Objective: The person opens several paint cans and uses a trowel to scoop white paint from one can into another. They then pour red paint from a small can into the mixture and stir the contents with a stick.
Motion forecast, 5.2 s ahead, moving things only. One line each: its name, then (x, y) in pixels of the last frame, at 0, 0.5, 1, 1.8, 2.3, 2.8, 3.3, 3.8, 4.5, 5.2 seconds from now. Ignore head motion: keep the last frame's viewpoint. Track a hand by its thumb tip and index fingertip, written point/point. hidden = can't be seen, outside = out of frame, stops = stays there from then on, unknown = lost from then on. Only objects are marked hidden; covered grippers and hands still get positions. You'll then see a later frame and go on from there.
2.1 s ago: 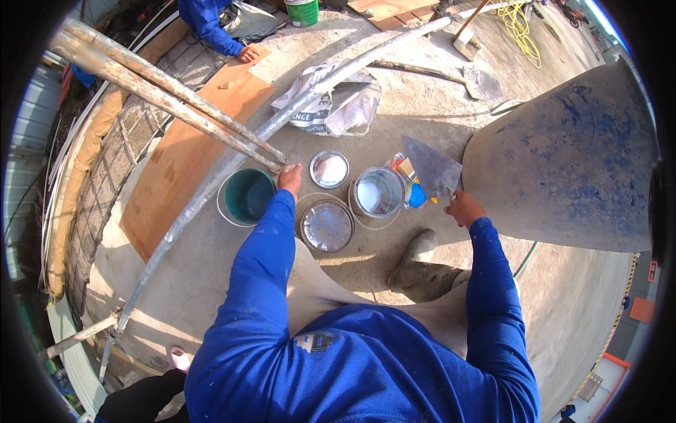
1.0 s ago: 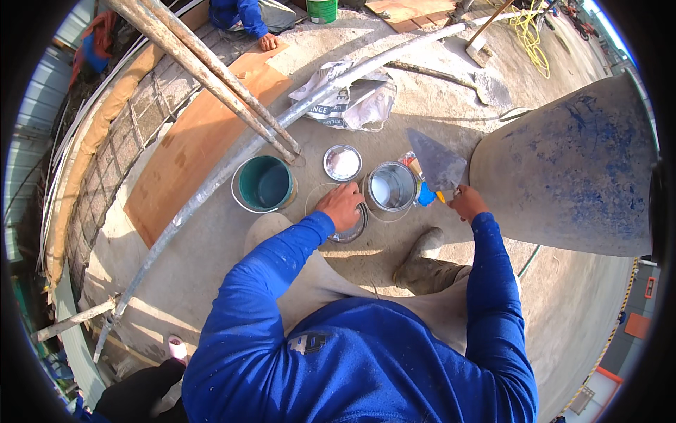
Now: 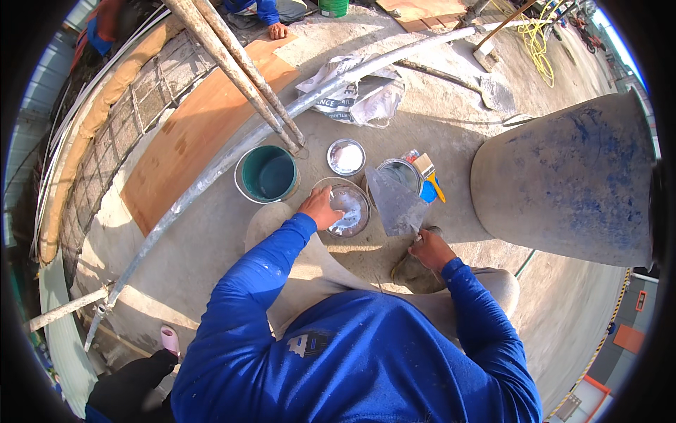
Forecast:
steel trowel with wooden handle: (400, 207) (378, 224) (372, 225) (375, 203) (431, 160) (489, 184) (486, 168) (464, 155) (465, 162) (481, 165)
round metal can lid: (344, 208) (345, 209) (341, 210) (338, 192) (349, 147) (373, 130) (386, 139) stops
left hand: (340, 213)/(325, 187) (355, 218)/(326, 189) (362, 217)/(323, 186) (348, 196)/(321, 165) (327, 131)/(352, 124) (348, 117)/(364, 123) (397, 228)/(413, 220) (413, 396)/(421, 386) (422, 303)/(432, 279) (319, 152)/(317, 148)
right hand: (411, 250)/(418, 237) (385, 260)/(394, 248) (383, 263)/(388, 252) (388, 255)/(396, 241) (440, 220)/(450, 211) (486, 231)/(494, 226) (482, 213)/(490, 211) (461, 199)/(471, 195) (467, 200)/(472, 194) (489, 194)/(492, 195)

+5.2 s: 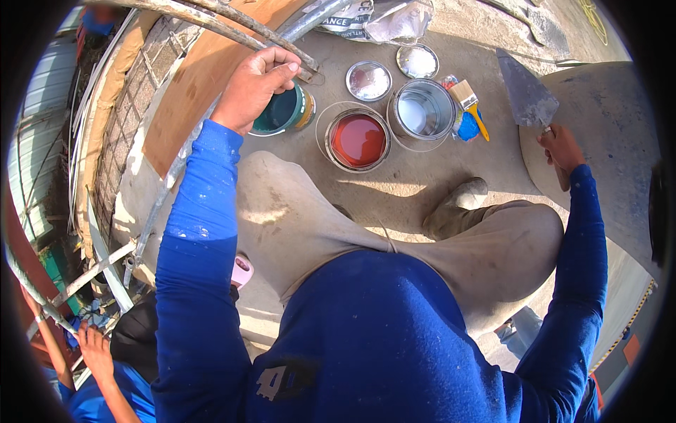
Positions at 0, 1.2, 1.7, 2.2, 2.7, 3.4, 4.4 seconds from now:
steel trowel with wooden handle: (530, 97) (484, 89) (486, 101) stops
left hand: (296, 68)/(299, 65) (313, 222)/(308, 217) (315, 196)/(310, 192) (293, 150)/(292, 140) (257, 138)/(260, 138) (264, 120)/(273, 122) (269, 143)/(271, 141)
right hand: (539, 137)/(543, 139) (490, 75)/(490, 75) (452, 37)/(448, 37) (478, 68)/(478, 70) (371, 100)/(373, 94) (339, 103)/(331, 98) (360, 127)/(356, 118)

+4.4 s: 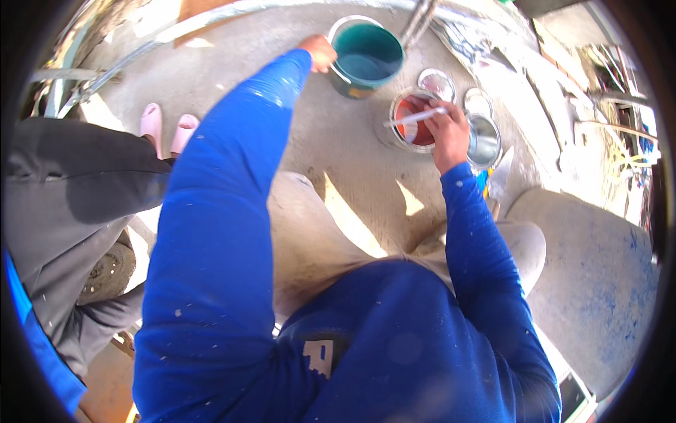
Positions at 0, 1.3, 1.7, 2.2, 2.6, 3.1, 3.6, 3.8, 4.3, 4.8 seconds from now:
metal can of red paint: (414, 121) (443, 124) (410, 105) (392, 106) (364, 108) (351, 106) (341, 112) (337, 112) (336, 105) (339, 101)
left hand: (325, 65)/(326, 66) (362, 124)/(360, 128) (361, 130)/(369, 130) (354, 162)/(359, 158) (342, 170)/(347, 168) (341, 166)/(342, 164) (319, 191)/(322, 180) (311, 190)/(311, 178) (309, 181)/(312, 170) (309, 171)/(312, 163)
right hand: (433, 114)/(432, 105) (452, 91)/(446, 98) (445, 82)/(438, 83) (431, 111)/(425, 111) (396, 132)/(395, 128) (376, 133)/(378, 127) (379, 131)/(384, 127) (378, 125)/(381, 121) (368, 126)/(371, 118) (365, 121)/(371, 112)

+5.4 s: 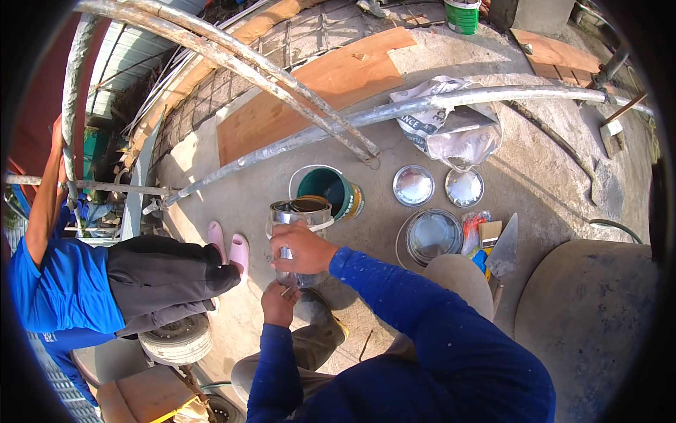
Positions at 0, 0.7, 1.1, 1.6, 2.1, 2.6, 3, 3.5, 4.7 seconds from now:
left hand: (280, 285)/(285, 278) (279, 280)/(282, 271) (275, 278)/(276, 268) (277, 278)/(278, 268) (278, 278)/(278, 269) (282, 280)/(281, 271) (287, 280)/(288, 272) (290, 279)/(291, 273) (298, 280)/(299, 275)

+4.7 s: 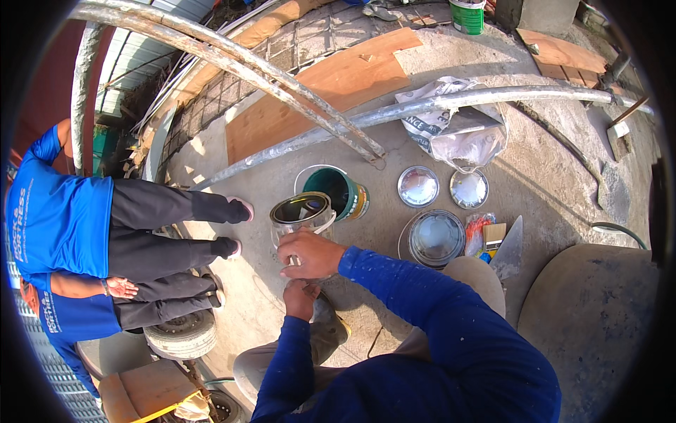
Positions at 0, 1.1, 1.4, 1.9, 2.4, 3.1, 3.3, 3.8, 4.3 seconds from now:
left hand: (301, 281)/(303, 276) (311, 285)/(316, 279) (313, 283)/(318, 277) (310, 278)/(318, 273) (309, 278)/(318, 274) (311, 276)/(319, 273) (313, 275)/(319, 272) (315, 276)/(322, 272) (320, 276)/(324, 267)
right hand: (286, 276)/(292, 264) (293, 285)/(298, 273) (293, 285)/(297, 273) (295, 285)/(299, 275) (296, 284)/(299, 275) (299, 284)/(302, 276) (300, 284)/(303, 276) (301, 285)/(305, 276) (303, 289)/(308, 280)

